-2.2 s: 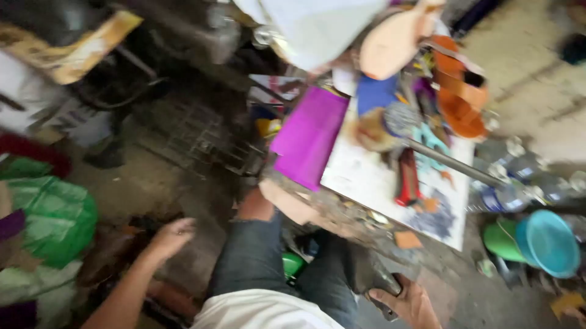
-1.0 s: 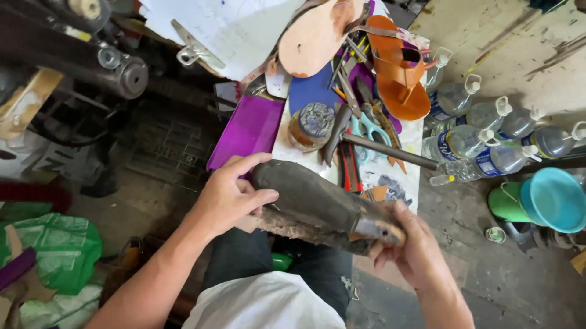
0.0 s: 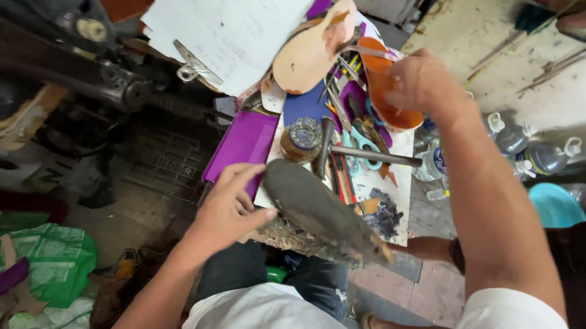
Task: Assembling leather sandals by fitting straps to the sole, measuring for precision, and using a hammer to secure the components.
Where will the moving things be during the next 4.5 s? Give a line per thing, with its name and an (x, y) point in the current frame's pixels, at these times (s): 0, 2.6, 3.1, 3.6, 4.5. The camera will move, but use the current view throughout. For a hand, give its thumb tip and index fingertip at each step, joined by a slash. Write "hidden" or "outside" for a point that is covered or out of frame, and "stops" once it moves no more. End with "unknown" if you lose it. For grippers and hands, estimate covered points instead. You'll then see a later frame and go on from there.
dark shoe last: (320, 210) (304, 243) (304, 243) (304, 243) (322, 215)
orange leather sandal: (386, 84) (344, 289) (329, 311) (272, 267) (273, 212)
left hand: (271, 211)/(266, 167) (285, 328)/outside outside outside/(238, 309) (187, 179)/(191, 171)
right hand: (388, 93)/(389, 86) (320, 321)/outside unknown

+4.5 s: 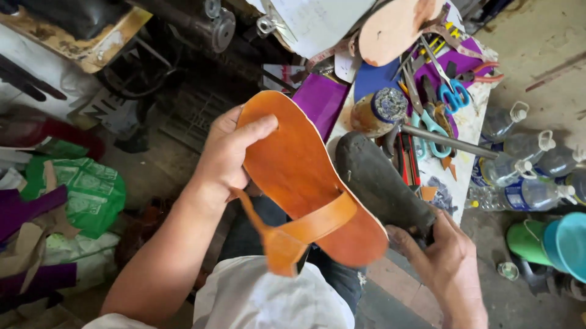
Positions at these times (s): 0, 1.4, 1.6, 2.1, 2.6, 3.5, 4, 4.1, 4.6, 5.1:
dark shoe last: (383, 187) (327, 178) (314, 175) (309, 174) (301, 161) (300, 160) (301, 162) (298, 163) (310, 170) (307, 170)
orange leather sandal: (309, 183) (321, 192) (325, 188) (321, 181) (313, 164) (310, 170) (310, 170) (309, 171) (318, 175) (323, 178)
leather sandal fitted on a worn last: (398, 27) (398, 27) (398, 27) (398, 27) (391, 27) (403, 16) (430, 17) (434, 24) (396, 57) (405, 61)
left hand: (273, 120)/(274, 115) (274, 148)/(298, 122) (293, 159)/(287, 127) (281, 142)/(282, 132) (286, 124)/(282, 115) (284, 144)/(284, 131) (285, 147)/(287, 132) (285, 148)/(285, 134) (283, 149)/(280, 135) (278, 144)/(276, 133)
right hand: (392, 235)/(417, 211) (357, 232)/(374, 198) (352, 222)/(363, 191) (441, 10)/outside (369, 6)/outside (406, 57)/outside (451, 41)/(459, 16) (465, 48)/(468, 26) (446, 77)/(441, 46) (444, 65)/(438, 56)

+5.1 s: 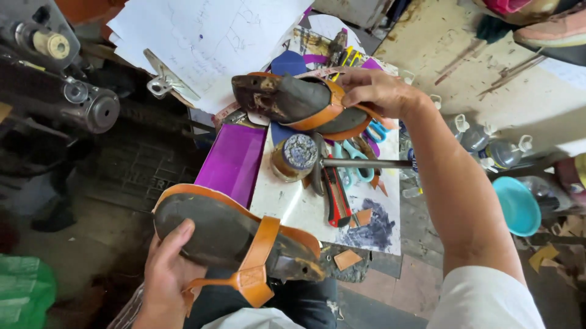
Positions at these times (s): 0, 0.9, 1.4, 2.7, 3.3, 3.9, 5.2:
dark shoe last: (231, 238) (241, 237) (256, 229) (262, 228) (243, 237) (259, 226) (245, 214)
orange leather sandal: (249, 242) (261, 243) (268, 238) (275, 238) (265, 247) (274, 236) (233, 221)
left hand: (188, 223)/(188, 206) (213, 233)/(196, 199) (180, 200)/(221, 187) (195, 215)/(218, 189) (185, 211)/(208, 191) (188, 192)/(222, 180) (182, 184)/(204, 172)
right hand: (342, 102)/(336, 93) (296, 300)/(313, 250) (297, 271)/(312, 232) (309, 273)/(319, 232) (308, 280)/(314, 250) (300, 273)/(315, 241) (319, 293)/(341, 226)

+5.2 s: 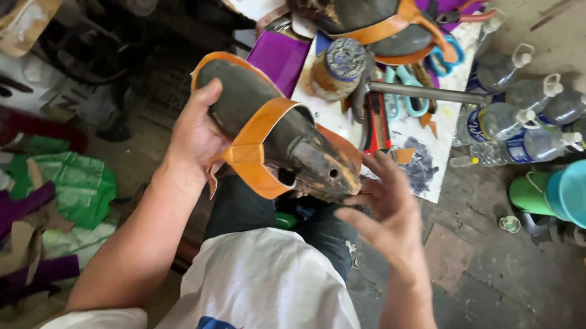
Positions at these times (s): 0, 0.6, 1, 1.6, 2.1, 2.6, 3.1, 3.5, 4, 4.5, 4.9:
dark shoe last: (277, 130) (279, 133) (286, 138) (295, 139) (299, 145) (336, 227) (386, 285) hidden hidden hidden hidden
orange leather sandal: (264, 135) (270, 141) (280, 147) (304, 155) (306, 162) (351, 242) (361, 292) (306, 228) (291, 220) stops
left hand: (216, 84)/(239, 79) (225, 96)/(228, 76) (233, 99)/(236, 74) (242, 112)/(258, 90) (223, 138)/(245, 77) (275, 220)/(251, 240) (330, 285)/(336, 257) (279, 215)/(270, 209) (265, 205)/(259, 201) (264, 208)/(263, 185) (261, 211)/(268, 203)
right hand: (342, 215)/(377, 154) (322, 197)/(346, 149) (324, 196)/(347, 151) (374, 197)/(365, 158) (383, 220)/(374, 173) (436, 278)/(419, 225) (403, 302)/outside (352, 245)/(345, 270) (338, 232)/(348, 222) (323, 238)/(335, 227) (322, 236)/(329, 226)

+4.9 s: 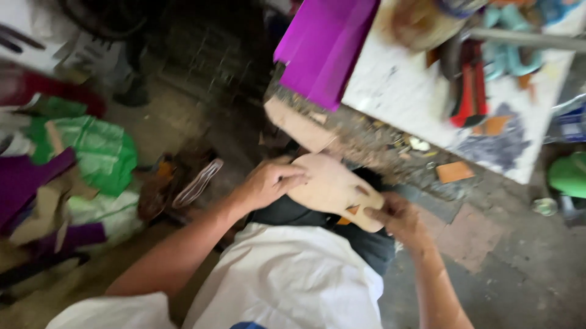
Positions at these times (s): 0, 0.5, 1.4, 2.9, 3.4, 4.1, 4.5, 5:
orange leather sandal: (334, 190) (339, 189) (333, 185) (335, 185) (330, 183) (314, 168) (320, 166) (329, 175)
left hand: (307, 181)/(312, 173) (308, 187)/(312, 173) (303, 183)/(306, 172) (304, 184)/(306, 162) (302, 181)/(302, 159) (303, 184)/(301, 169) (299, 177)/(301, 170) (299, 178)/(296, 177)
right hand: (366, 210)/(373, 201) (371, 213)/(386, 194) (542, 149)/(527, 162) (399, 102)/(397, 105) (418, 113)/(414, 110) (304, 174)/(306, 176) (299, 173)/(301, 172) (314, 197)/(315, 190)

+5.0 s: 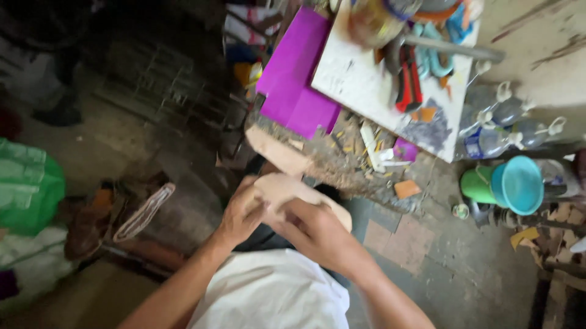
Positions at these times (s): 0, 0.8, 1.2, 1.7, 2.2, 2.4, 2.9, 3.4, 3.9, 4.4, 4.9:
orange leather sandal: (298, 196) (302, 207) (288, 198) (291, 206) (291, 200) (287, 209) (287, 204) (283, 204) (281, 207) (285, 210) (296, 210)
metal-handled hammer: (441, 47) (457, 64) (323, 218) (313, 206) (299, 208) (310, 212) (312, 212) (311, 207) (302, 196) (324, 215) (292, 202)
left hand: (268, 200)/(265, 199) (267, 200)/(263, 193) (267, 200)/(262, 198) (264, 202)/(262, 199) (265, 201)/(261, 200) (264, 200)/(262, 193) (266, 208)/(265, 187) (265, 212)/(268, 186) (267, 214)/(271, 184) (269, 214)/(272, 187) (272, 214)/(272, 186)
right hand: (287, 219)/(287, 211) (465, 78)/(476, 79) (328, 242)/(326, 242) (307, 227)/(304, 206) (301, 227)/(299, 209) (305, 231)/(305, 209) (308, 232)/(310, 211) (306, 231)/(307, 205) (297, 221)/(298, 210) (309, 235)/(316, 225) (294, 226)/(295, 208)

